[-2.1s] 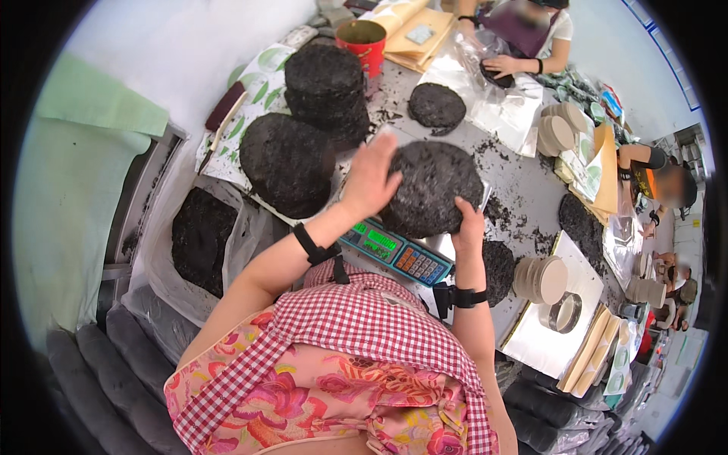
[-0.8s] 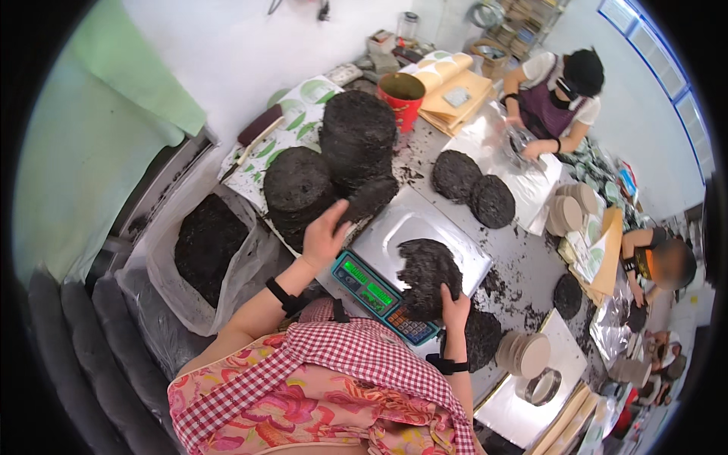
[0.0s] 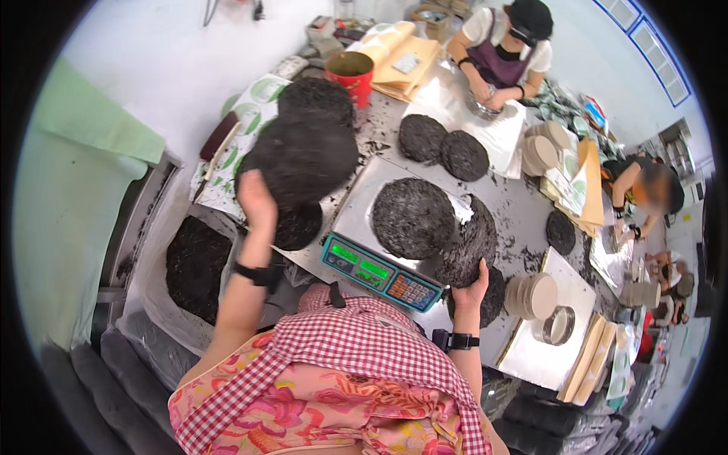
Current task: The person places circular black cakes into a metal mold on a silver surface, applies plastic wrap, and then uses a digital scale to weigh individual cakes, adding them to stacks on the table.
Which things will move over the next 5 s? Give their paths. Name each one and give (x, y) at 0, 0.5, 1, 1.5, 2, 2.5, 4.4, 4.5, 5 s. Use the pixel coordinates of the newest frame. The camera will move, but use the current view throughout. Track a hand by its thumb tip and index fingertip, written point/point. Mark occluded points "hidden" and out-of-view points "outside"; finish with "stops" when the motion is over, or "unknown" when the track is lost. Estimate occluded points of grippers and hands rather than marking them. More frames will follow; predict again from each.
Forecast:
torn black cake: (469, 245) (426, 229) (444, 260) (481, 211) (461, 155) (473, 162) (590, 279) (577, 256) (455, 270)
round black cake: (413, 217) (413, 217) (413, 217) (445, 206) (442, 140) hidden hidden hidden hidden
round black cake: (301, 157) (274, 181) (274, 181) (274, 181) (261, 189) (271, 177) (582, 248) (584, 244) (576, 239)
left hand: (257, 173)/(262, 174) (414, 208)/(413, 188) (421, 236)/(418, 227) (393, 177)/(389, 158) (233, 208)/(215, 211) (257, 196)/(243, 195) (259, 165)/(239, 158) (256, 189)/(243, 182) (250, 176)/(245, 170)
right hand: (484, 261)/(473, 246) (437, 229)/(439, 223) (457, 275)/(460, 274) (495, 212)/(488, 205) (467, 131)/(467, 138) (479, 159)/(472, 160) (591, 284)/(587, 281) (584, 264)/(579, 260) (462, 261)/(462, 256)

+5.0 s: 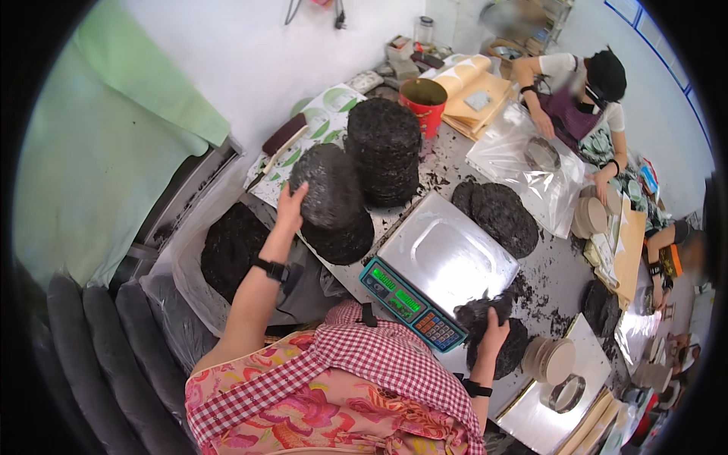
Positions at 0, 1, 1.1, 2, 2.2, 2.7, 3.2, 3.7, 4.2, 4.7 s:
torn black cake: (483, 316) (503, 306) (521, 274) hidden hidden hidden hidden hidden hidden hidden
round black cake: (326, 185) (485, 284) (496, 262) (494, 200) stops
round black cake: hidden (330, 186) (330, 186) (348, 189) (430, 246) (436, 255) (446, 271) (446, 271) (475, 265) (616, 324)
torn black cake: hidden hidden hidden (499, 345) (497, 343) (468, 270) (519, 301) (464, 261) (501, 325) (612, 349)
left hand: (307, 183)/(302, 175) (446, 264)/(459, 244) (411, 214)/(414, 195) (316, 195)/(311, 182) (388, 229)/(390, 211) (440, 244)/(439, 237) (459, 241)/(460, 221) (425, 225)/(422, 202) (458, 258)/(469, 238) (332, 175)/(324, 160)
right hand: (492, 309)/(493, 304) (510, 306)/(525, 299) (522, 283)/(536, 276) (491, 361)/(505, 373) (489, 356)/(507, 372) (492, 303)/(496, 297) (531, 315)/(539, 304) (479, 274)/(485, 261) (519, 328)/(515, 318) (611, 357)/(605, 354)

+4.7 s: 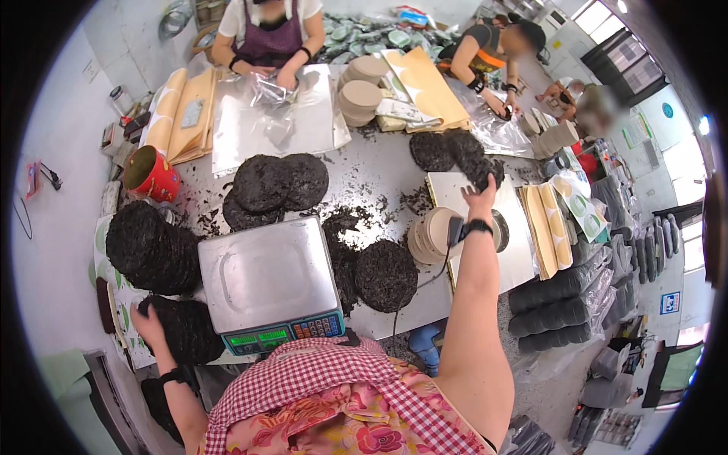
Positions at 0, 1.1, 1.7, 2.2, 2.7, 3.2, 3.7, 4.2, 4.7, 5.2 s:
torn black cake: (483, 171) (368, 271) (277, 297) (365, 291) (364, 182) (334, 277) (357, 261) (334, 237) (333, 201) hidden
round black cake: (173, 324) (153, 351) (218, 306) (279, 277) (329, 164) (319, 171) (319, 171) (319, 171) hidden hidden
round black cake: hidden hidden (165, 338) (165, 338) (173, 326) (162, 325) (248, 274) (307, 239) (308, 166) (304, 164)
round black cake: hidden hidden hidden hidden hidden hidden (173, 328) (170, 332) (234, 281) (262, 273)
left hand: (149, 306)/(134, 303) (173, 330)/(152, 324) (268, 293)/(266, 278) (276, 270)/(253, 255) (156, 329)/(148, 339) (157, 332)/(149, 334) (176, 334)/(163, 333) (163, 346)/(154, 351) (219, 295)/(208, 287) (162, 314)/(150, 304)
right hand: (491, 175)/(483, 176) (378, 252)/(366, 246) (290, 301)/(279, 281) (371, 266)/(355, 263) (381, 171)/(376, 173) (346, 258)/(338, 255) (371, 253)/(357, 248) (327, 241)/(335, 229) (331, 177)/(321, 179) (385, 255)/(391, 245)

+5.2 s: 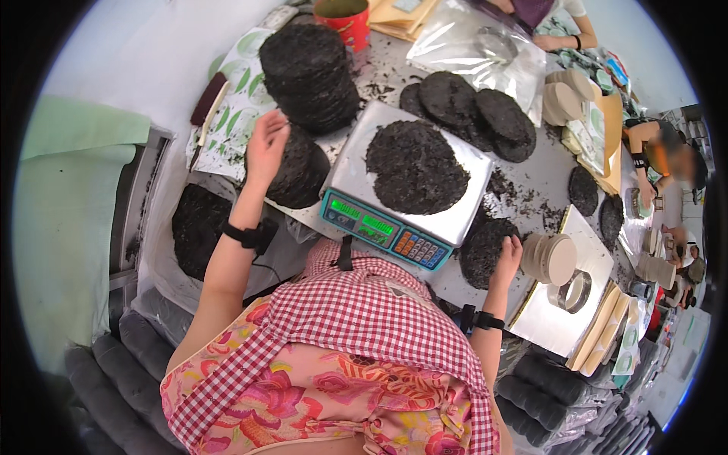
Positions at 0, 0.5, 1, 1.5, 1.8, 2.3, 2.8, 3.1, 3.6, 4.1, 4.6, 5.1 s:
round black cake: (415, 167) (463, 216) (621, 213) (609, 222) (609, 222) (609, 222) (609, 222) hidden hidden hidden hidden hidden
round black cake: (290, 167) (290, 167) (268, 165) (288, 148) (406, 169) (398, 171) (412, 159) (435, 187) (431, 187) (447, 142) (474, 124) (484, 117)
torn black cake: (489, 253) (489, 253) (489, 253) (489, 253) (489, 249) (540, 215) (531, 223) (525, 228) (515, 236) (496, 151) (504, 137) (476, 175)
left hand: (286, 131)/(279, 114) (424, 206)/(434, 167) (249, 170)/(233, 176) (262, 149)/(248, 147) (386, 214)/(392, 202) (324, 133)/(328, 124) (406, 171)/(410, 142) (426, 187)/(439, 168) (428, 185)/(437, 166) (305, 131)/(298, 116) (376, 150)/(380, 124) (267, 169)/(245, 168)
right hand: (508, 239)/(514, 235) (481, 229)/(484, 223) (596, 211)/(602, 207) (492, 257)/(511, 265) (488, 259)/(508, 273) (543, 235)/(553, 229) (414, 171)/(415, 158) (460, 204)/(465, 200) (528, 238)/(532, 229) (511, 153)/(502, 148) (522, 126)/(512, 124) (500, 164)/(491, 159)

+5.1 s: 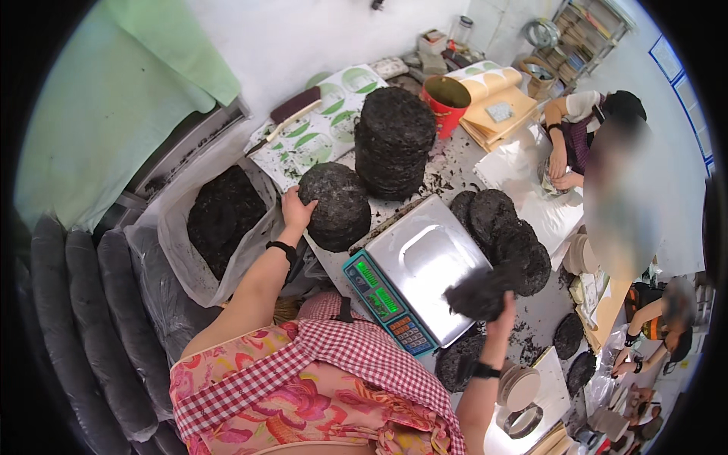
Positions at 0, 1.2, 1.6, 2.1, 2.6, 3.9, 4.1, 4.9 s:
torn black cake: (483, 292) hidden (474, 336) (575, 377) (459, 312) hidden hidden hidden
round black cake: (331, 196) (445, 248) (467, 289) (580, 355) (578, 363) (578, 363) hidden hidden
round black cake: hidden (337, 207) (337, 207) (335, 203) (330, 182) (541, 354) (575, 349) (575, 349)
round black cake: hidden hidden hidden hidden hidden (341, 205) (320, 200) (420, 247)
left hand: (314, 199)/(296, 186) (424, 266)/(438, 249) (448, 294)/(474, 281) (337, 178)/(326, 160) (316, 179)/(307, 169) (390, 190)/(395, 178) (315, 175)/(303, 164) (387, 278)/(398, 265)
right hand: (508, 292)/(503, 284) (438, 268)/(447, 257) (481, 341)/(480, 329) (568, 387)/(561, 380) (464, 317)/(467, 314) (538, 376)/(540, 369) (571, 372)/(562, 373) (436, 343)/(457, 337)

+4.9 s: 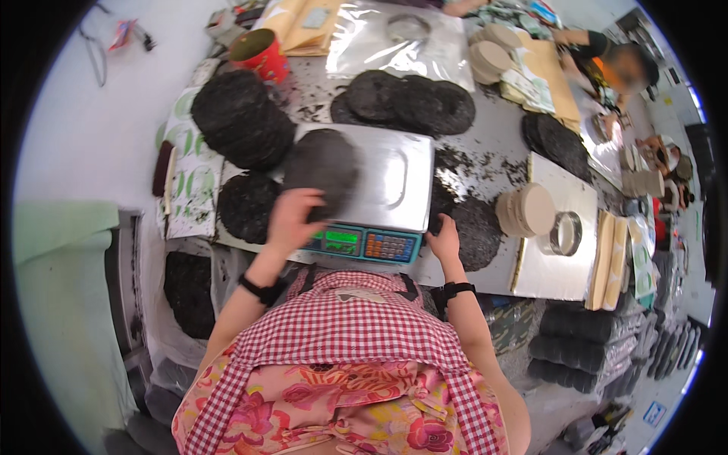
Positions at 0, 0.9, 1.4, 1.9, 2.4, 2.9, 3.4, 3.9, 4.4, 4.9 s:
round black cake: (321, 173) (379, 180) (377, 164) (387, 163) (436, 147) (419, 100) stops
round black cake: (249, 206) (249, 206) (249, 206) (249, 206) (249, 206) (249, 206) (248, 199) (253, 200) (332, 169) (347, 178)
round black cake: (472, 233) (472, 233) (472, 233) (472, 233) (472, 233) (472, 233) (472, 233) (470, 235) (477, 229) (472, 182)
left hand: (323, 221)/(319, 203) (382, 208)/(392, 181) (355, 182)/(357, 149) (370, 186)/(368, 152) (414, 160)/(416, 126) (254, 169)/(246, 153) (232, 198)/(219, 186) (246, 213)/(218, 211) (322, 210)/(326, 194) (280, 149)/(280, 138)
right hand: (428, 234)/(442, 215) (424, 218)/(442, 203) (436, 184)/(441, 156) (425, 170)/(425, 151) (454, 163)/(460, 157) (513, 162)/(522, 169) (431, 186)/(426, 171) (465, 253)/(492, 258) (504, 236)/(505, 229) (502, 199)/(503, 187)

